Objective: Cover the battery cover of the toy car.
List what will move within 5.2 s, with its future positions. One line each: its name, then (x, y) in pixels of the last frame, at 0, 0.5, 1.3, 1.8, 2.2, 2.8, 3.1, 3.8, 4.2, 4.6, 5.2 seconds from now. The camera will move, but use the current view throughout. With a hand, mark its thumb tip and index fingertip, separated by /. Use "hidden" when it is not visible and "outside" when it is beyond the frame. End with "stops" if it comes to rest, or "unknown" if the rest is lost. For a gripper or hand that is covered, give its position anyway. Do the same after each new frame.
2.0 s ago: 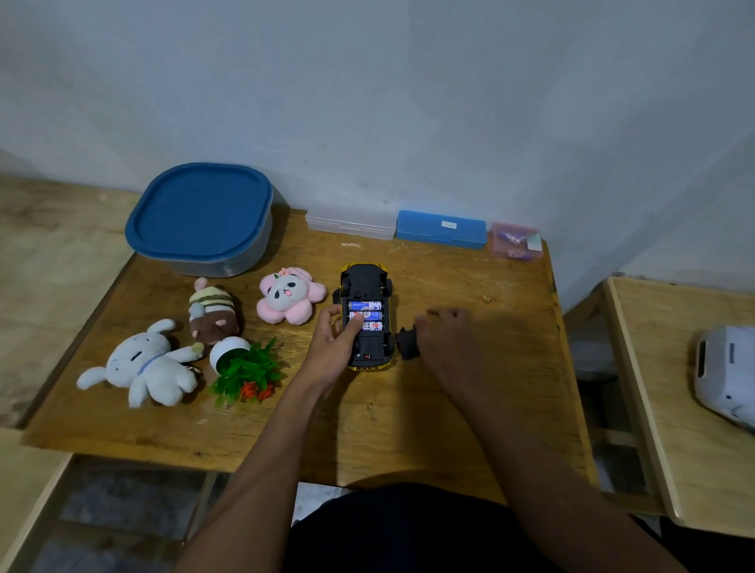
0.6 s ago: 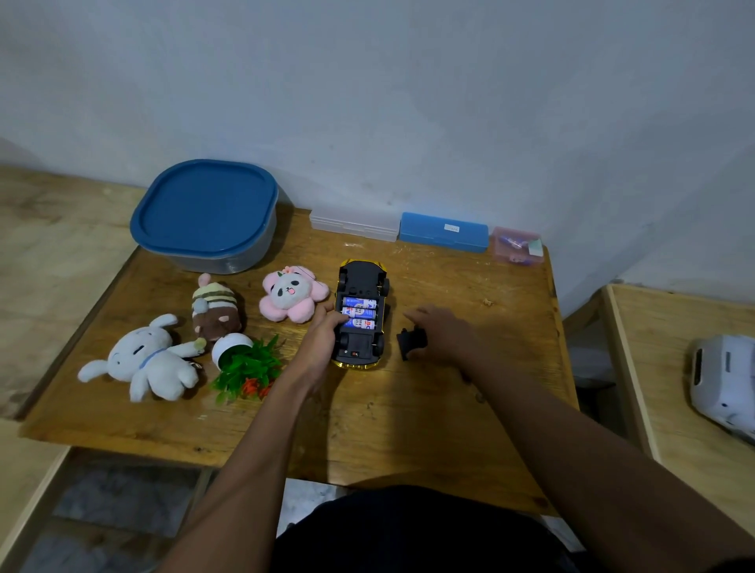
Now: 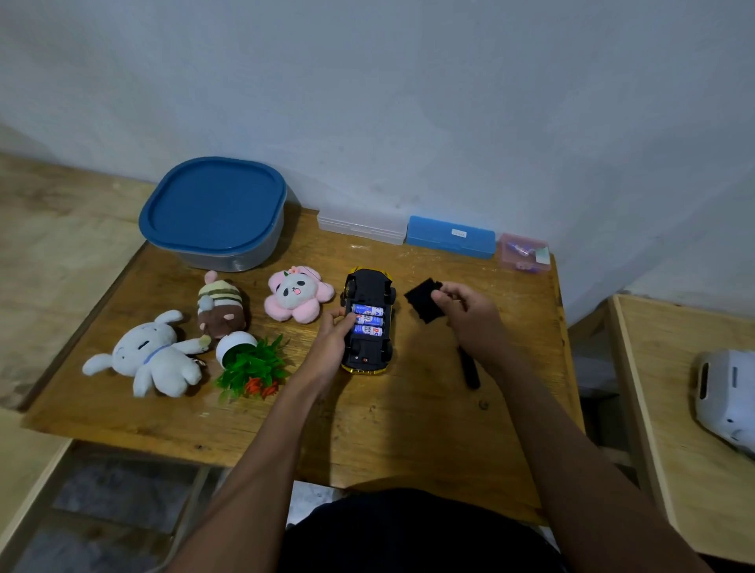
gold toy car: (368, 320) (376, 324) (379, 325) (377, 321) (378, 323) (379, 324) (378, 324) (376, 320) (380, 319) (377, 315) (383, 313)
black battery cover: (425, 300) (379, 314) (379, 320) (379, 316) (378, 320) (378, 319) (379, 319) (418, 372) stops
left hand: (353, 313)/(353, 310) (354, 310)/(363, 312) (357, 313)/(366, 314) (355, 311)/(366, 310) (356, 312)/(368, 312) (356, 311)/(366, 308) (354, 314)/(366, 312) (357, 324)/(365, 313) (366, 325)/(368, 308) (365, 314)/(364, 302) (368, 306)/(372, 298)
right hand: (438, 293)/(431, 297) (388, 309)/(380, 299) (384, 314)/(380, 293) (388, 304)/(382, 292) (383, 308)/(378, 294) (380, 316)/(382, 296) (389, 307)/(389, 302) (402, 315)/(402, 309) (385, 326)/(383, 317) (383, 318)/(386, 314) (396, 305)/(390, 316)

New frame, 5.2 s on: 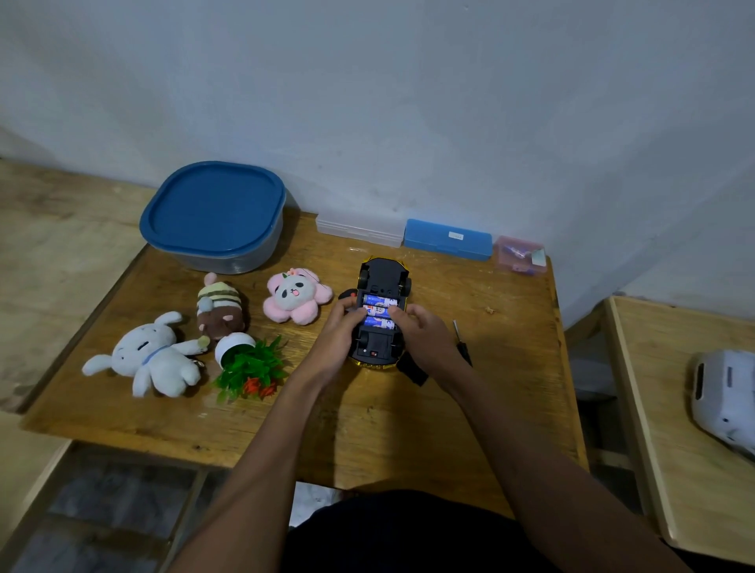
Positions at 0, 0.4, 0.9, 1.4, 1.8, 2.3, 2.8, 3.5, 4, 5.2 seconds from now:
gold toy car: (380, 313) (382, 310) (384, 313) (372, 319) (367, 319) (365, 325) (368, 329) (370, 330) (372, 325) (379, 326)
black battery cover: (412, 370) (412, 370) (412, 370) (412, 370) (411, 360) (401, 306) (368, 326) (367, 330) (367, 328) (375, 328)
left hand: (365, 307)/(369, 299) (370, 316)/(369, 296) (374, 313)/(371, 296) (364, 310)/(370, 310) (358, 308)/(363, 308) (346, 301)/(365, 308) (353, 302)/(369, 307) (349, 308)/(367, 309) (351, 303)/(367, 303) (367, 298)/(377, 301)
right hand: (393, 305)/(387, 316) (387, 322)/(390, 309) (390, 323)/(391, 311) (428, 309)/(424, 312) (404, 374)/(421, 348) (398, 304)/(399, 290) (366, 326)/(362, 304) (370, 312)/(365, 302) (372, 303)/(364, 295) (381, 315)/(384, 302)

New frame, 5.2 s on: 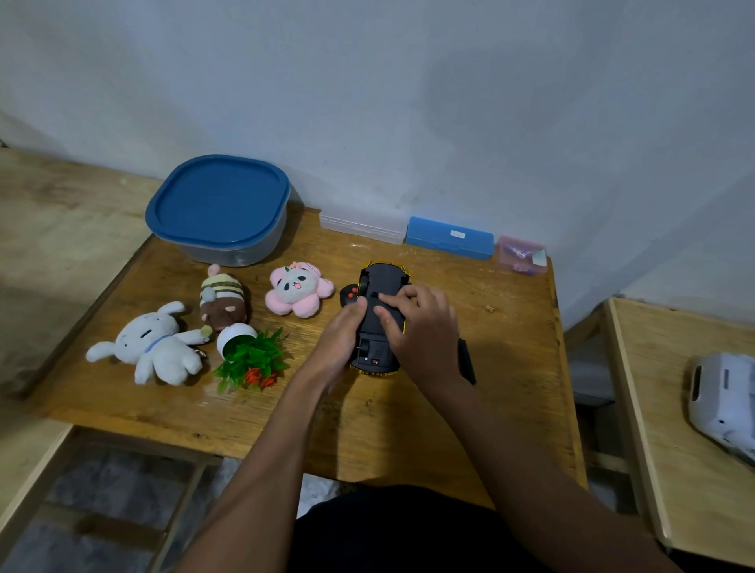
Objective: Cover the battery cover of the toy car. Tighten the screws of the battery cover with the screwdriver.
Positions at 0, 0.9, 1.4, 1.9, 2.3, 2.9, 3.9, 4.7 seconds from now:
gold toy car: (380, 319) (381, 318) (403, 291) (383, 289) (286, 272) (282, 296) (275, 296) (345, 316)
black battery cover: (376, 318) (381, 318) (347, 300) (313, 282) (287, 268) (280, 293) (271, 293) (344, 312)
left hand: (369, 290)/(378, 295) (379, 311)/(376, 308) (404, 318)/(396, 285) (388, 306)/(377, 276) (295, 271)/(268, 256) (280, 289)/(272, 280) (271, 289)/(266, 280) (345, 309)/(338, 289)
right hand: (382, 308)/(386, 296) (393, 308)/(388, 303) (410, 321)/(387, 313) (402, 326)/(386, 317) (399, 323)/(388, 328) (337, 328)/(340, 334) (338, 328)/(339, 333) (358, 295)/(358, 295)

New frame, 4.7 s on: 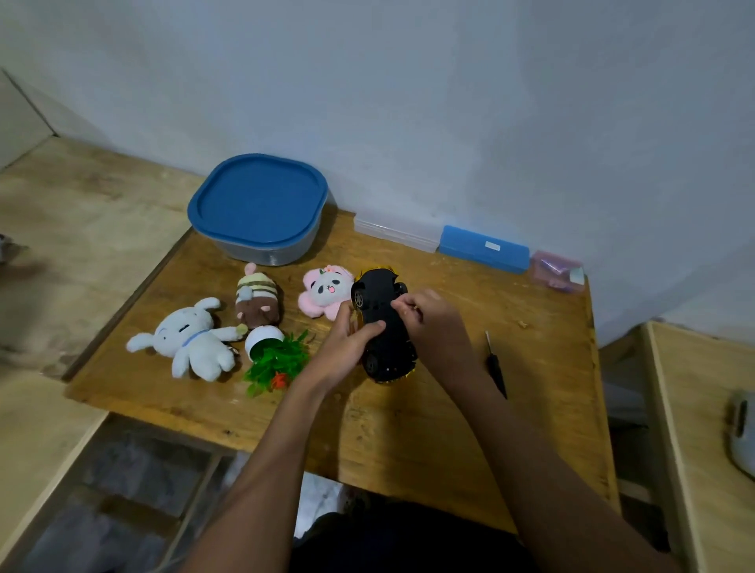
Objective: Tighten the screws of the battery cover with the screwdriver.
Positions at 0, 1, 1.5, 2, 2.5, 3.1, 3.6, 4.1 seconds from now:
gold toy car: (383, 325) (396, 331) (400, 330) (397, 330) (412, 334) (428, 339) (416, 331) (415, 329)
black battery cover: (387, 323) (400, 328) (404, 329) (401, 330) (418, 332) (430, 337) (420, 330) (420, 329)
black-handled screwdriver: (494, 367) (494, 367) (494, 367) (494, 367) (495, 365) (496, 362) (463, 345) (457, 342)
left hand: (384, 319)/(377, 297) (398, 325)/(388, 297) (403, 323)/(394, 301) (402, 322)/(393, 305) (416, 326)/(408, 315) (424, 331)/(421, 320) (414, 319)/(410, 309) (415, 317)/(411, 307)
right hand: (397, 305)/(396, 304) (409, 304)/(405, 306) (413, 311)/(410, 308) (412, 317)/(409, 303) (442, 318)/(435, 297) (496, 368)/(505, 375) (463, 346)/(457, 344) (455, 342)/(448, 341)

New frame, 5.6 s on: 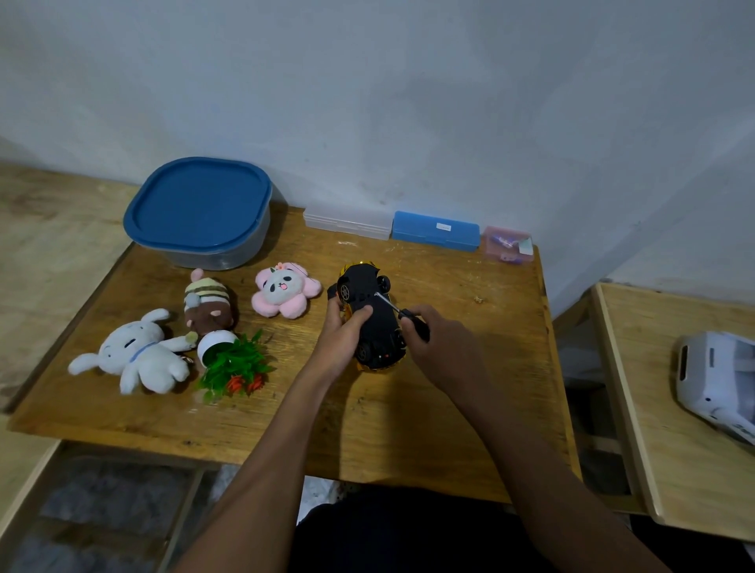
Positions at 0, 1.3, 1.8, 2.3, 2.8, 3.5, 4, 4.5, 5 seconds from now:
gold toy car: (370, 315) (371, 309) (366, 309) (362, 309) (360, 304) (357, 304) (359, 306) (364, 309) (366, 310)
black battery cover: (376, 315) (377, 309) (373, 309) (370, 311) (367, 304) (366, 304) (368, 306) (372, 309) (374, 310)
black-handled screwdriver: (410, 318) (413, 309) (409, 296) (406, 293) (401, 285) (399, 284) (404, 286) (408, 291) (413, 294)
left hand: (369, 304)/(359, 288) (371, 300)/(360, 285) (365, 300)/(357, 281) (363, 301)/(356, 282) (360, 296)/(352, 276) (359, 295)/(350, 276) (360, 297)/(351, 278) (365, 300)/(358, 281) (366, 302)/(359, 281)
right hand: (406, 317)/(408, 310) (409, 309)/(410, 304) (410, 289)/(421, 311) (403, 281)/(409, 296) (397, 292)/(408, 284) (394, 280)/(405, 285) (406, 292)/(414, 285) (405, 276)/(424, 298) (400, 293)/(414, 294)

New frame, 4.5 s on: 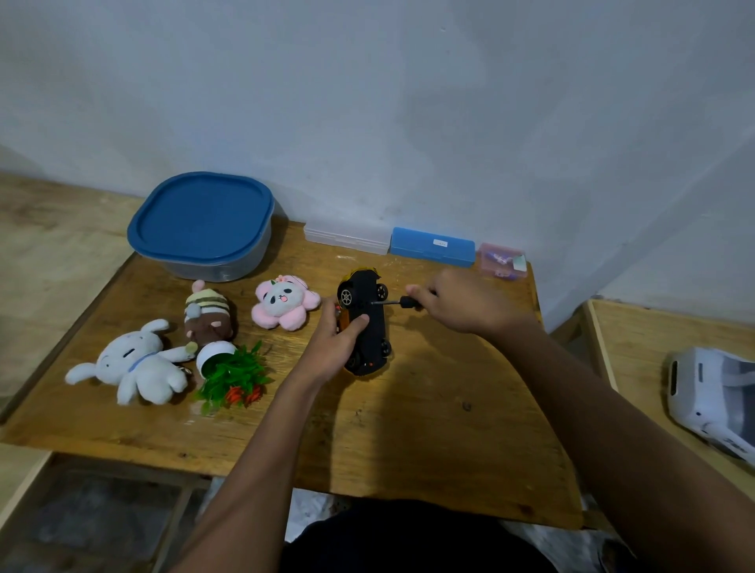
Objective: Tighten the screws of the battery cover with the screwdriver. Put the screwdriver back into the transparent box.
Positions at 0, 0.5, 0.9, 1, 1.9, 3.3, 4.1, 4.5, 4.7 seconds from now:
gold toy car: (363, 321) (365, 322) (366, 322) (366, 322) (366, 323) (386, 335) (419, 357) (423, 363) (423, 363)
black battery cover: (372, 321) (374, 322) (374, 322) (375, 323) (375, 322) (394, 333) hidden hidden hidden
black-handled screwdriver: (408, 302) (413, 306) (411, 304) (413, 307) (417, 309) (418, 336) (454, 348) (455, 347) (456, 316)
left hand: (365, 312)/(358, 293) (366, 314)/(359, 294) (367, 313)/(359, 296) (368, 313)/(360, 296) (368, 311)/(361, 295) (387, 317)/(374, 308) (415, 339)/(399, 339) (422, 337)/(403, 341) (381, 289)/(373, 287)
right hand: (405, 289)/(423, 310) (400, 305)/(413, 307) (400, 309)/(413, 303) (408, 317)/(416, 304) (412, 314)/(420, 320) (388, 358)/(394, 351) (414, 364)/(428, 353) (428, 362)/(442, 353) (438, 329)/(448, 330)

